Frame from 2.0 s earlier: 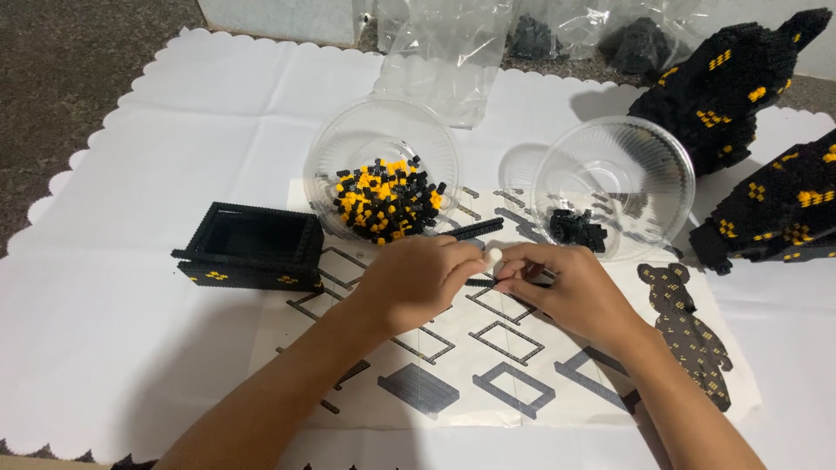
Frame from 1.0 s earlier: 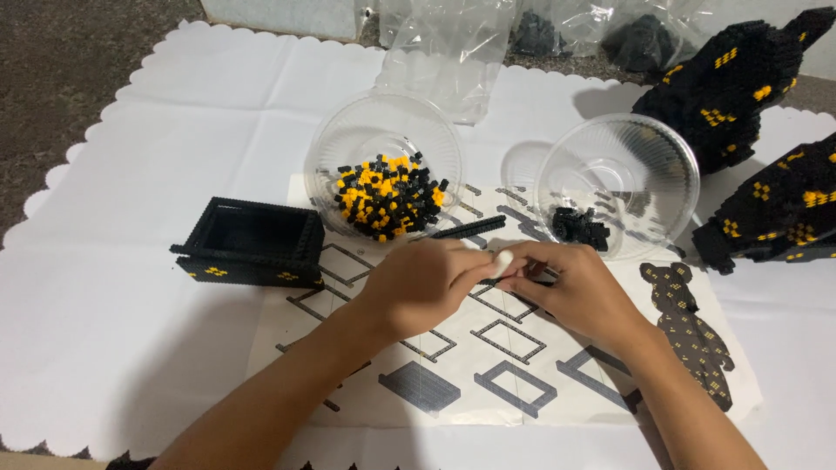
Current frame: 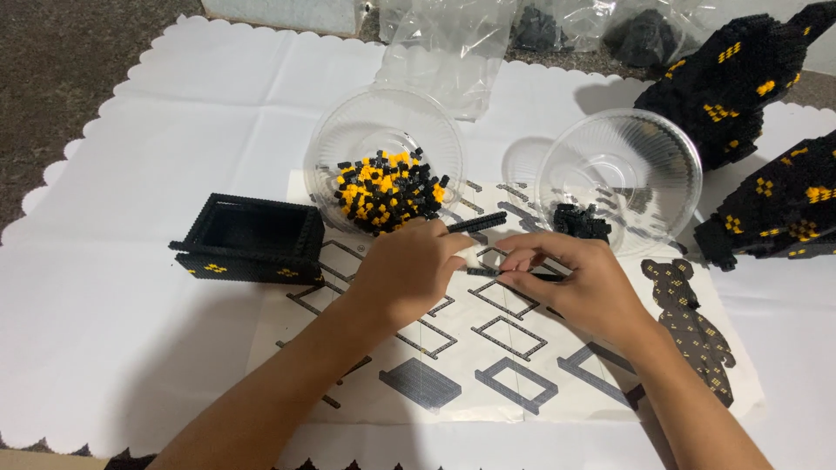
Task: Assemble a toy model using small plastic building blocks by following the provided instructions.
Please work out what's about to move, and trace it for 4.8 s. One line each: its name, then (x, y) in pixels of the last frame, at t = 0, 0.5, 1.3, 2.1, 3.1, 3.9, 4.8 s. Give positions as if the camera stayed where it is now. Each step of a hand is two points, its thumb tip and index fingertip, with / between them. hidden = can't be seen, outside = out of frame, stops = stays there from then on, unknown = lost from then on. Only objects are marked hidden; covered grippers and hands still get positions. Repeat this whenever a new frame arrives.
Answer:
small white plastic hammer: (462, 255) (456, 257) (443, 263) (443, 263) (443, 263) (443, 263) (461, 257)
long black brick strip: (517, 274) (515, 267) (511, 233) (511, 222) (512, 216) (518, 239) (509, 290)
left hand: (459, 261)/(463, 245) (476, 265)/(479, 255) (460, 233)/(472, 221) (461, 230)/(463, 208) (460, 228)/(463, 205) (461, 242)/(468, 231) (447, 258)/(447, 282)
right hand: (508, 284)/(498, 252) (509, 275)/(500, 239) (537, 242)/(539, 216) (553, 233)/(557, 211) (581, 206)/(562, 203) (525, 246)/(531, 224) (515, 297)/(506, 282)

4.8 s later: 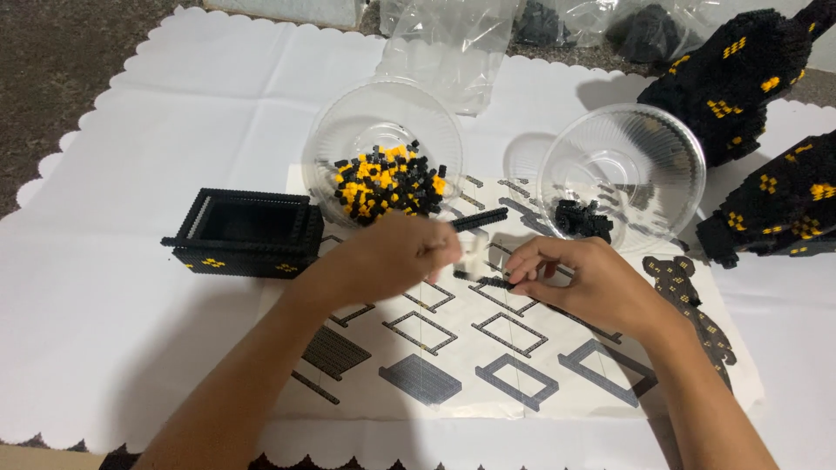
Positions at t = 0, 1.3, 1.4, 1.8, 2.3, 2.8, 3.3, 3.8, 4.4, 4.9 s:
small white plastic hammer: (462, 251) (427, 264) (426, 262) (338, 270) stops
small black brick: hidden hidden hidden hidden hidden hidden hidden hidden (575, 198) (557, 213)
left hand: (448, 252)/(448, 276) (416, 259)/(398, 269) (441, 256)/(433, 257) (453, 296)/(458, 281) (450, 295)/(460, 280) (449, 289)/(459, 281) (454, 278)/(459, 268) (449, 267)/(467, 271) (450, 270)/(464, 264) (473, 287)/(476, 268)
right hand: (515, 291)/(506, 277) (521, 295)/(509, 280) (522, 294)/(511, 280) (514, 305)/(502, 291) (550, 239)/(544, 223) (589, 218)/(587, 200) (594, 205)/(609, 174) (576, 215)/(578, 201) (575, 211)/(581, 188) (560, 221)/(564, 197)

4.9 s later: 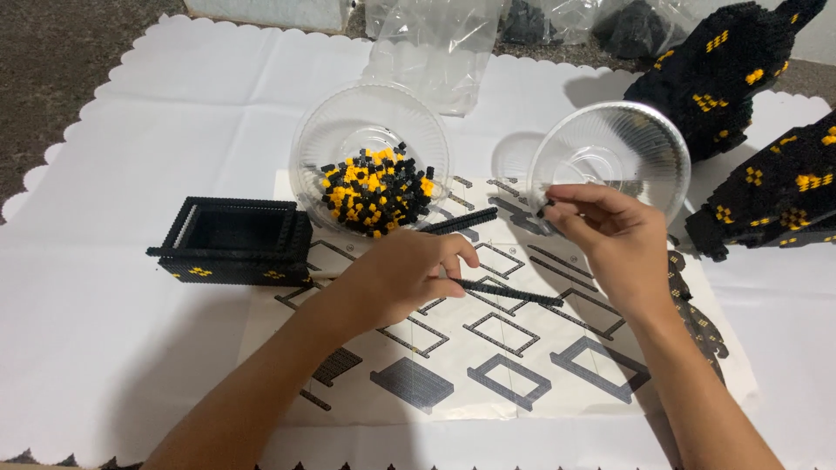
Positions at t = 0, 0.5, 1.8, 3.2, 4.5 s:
long black brick strip: (504, 291) (505, 304) (517, 289) (522, 289) (540, 230)
small black brick: (543, 210) (500, 242) (470, 228) (474, 257) (466, 214)
left hand: (462, 286)/(465, 267) (474, 267)/(475, 241) (461, 238)/(474, 218) (470, 282)/(483, 246) (467, 227)/(479, 197)
right hand: (547, 218)/(550, 194) (508, 249)/(509, 214) (503, 292)/(493, 276) (500, 287)/(492, 275) (513, 248)/(496, 233)

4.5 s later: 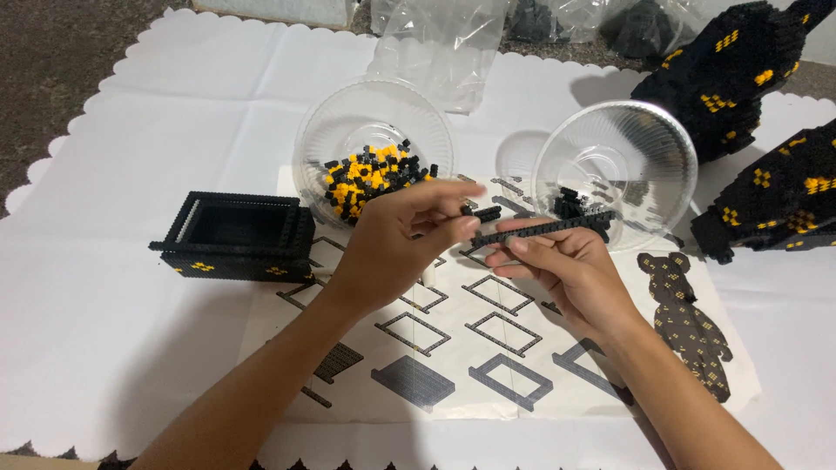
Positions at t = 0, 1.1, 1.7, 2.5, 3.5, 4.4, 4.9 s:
small black brick: (468, 210) (468, 216) (473, 228) hidden hidden hidden hidden
left hand: (469, 224)/(481, 194) (471, 223)/(479, 209) (471, 238)/(478, 222) stops

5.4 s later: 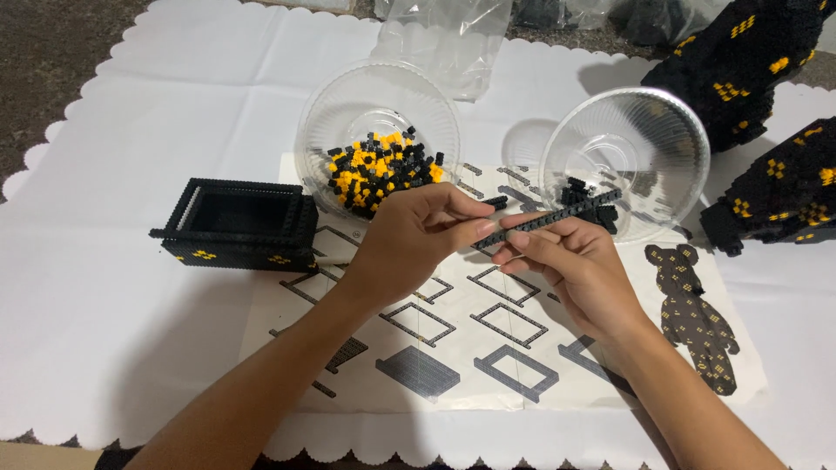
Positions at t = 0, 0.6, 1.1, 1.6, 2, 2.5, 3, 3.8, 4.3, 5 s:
small white plastic hammer: (332, 260) (332, 260) (332, 260) (332, 260) (332, 260) (332, 260) (332, 260) (332, 260) (332, 260) (423, 255)
long black brick strip: (547, 218) (548, 218) (547, 220) (547, 219) (546, 221) (545, 221) (545, 220) (550, 221) (523, 251) (521, 294)
left hand: (483, 226)/(493, 215) (486, 220)/(494, 213) (483, 221)/(492, 211) (477, 226)/(483, 216) (482, 223)/(491, 211) (477, 225)/(485, 214) (483, 224)/(488, 217) (482, 229)/(489, 215) (482, 257)/(481, 242) (415, 258)/(417, 256)
right hand: (516, 239)/(514, 244) (516, 238)/(519, 248) (514, 238)/(519, 250) (515, 237)/(522, 250) (515, 238)/(520, 249) (513, 239)/(518, 249) (513, 239)/(511, 244) (516, 241)/(505, 230) (601, 177)/(587, 160) (509, 286)/(500, 256)

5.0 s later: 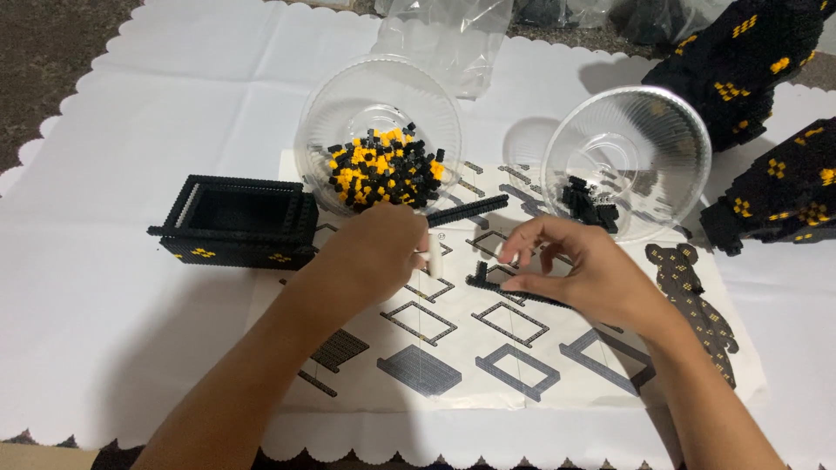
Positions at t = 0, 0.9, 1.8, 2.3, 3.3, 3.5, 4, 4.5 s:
small white plastic hammer: (426, 255) (494, 256) (491, 256) (487, 210) (495, 263) (486, 271) (498, 251) (494, 264)
left hand: (416, 257)/(418, 255) (477, 252)/(472, 273) (481, 247)/(478, 263) (477, 209)/(478, 235) (482, 258)/(478, 275) (477, 266)/(473, 280) (479, 255)/(490, 256) (478, 265)/(488, 268)
right hand: (510, 286)/(501, 255) (501, 288)/(488, 253) (496, 293)/(493, 259) (505, 294)/(498, 237) (500, 295)/(498, 235) (501, 293)/(498, 245) (500, 294)/(505, 282) (502, 289)/(506, 280)

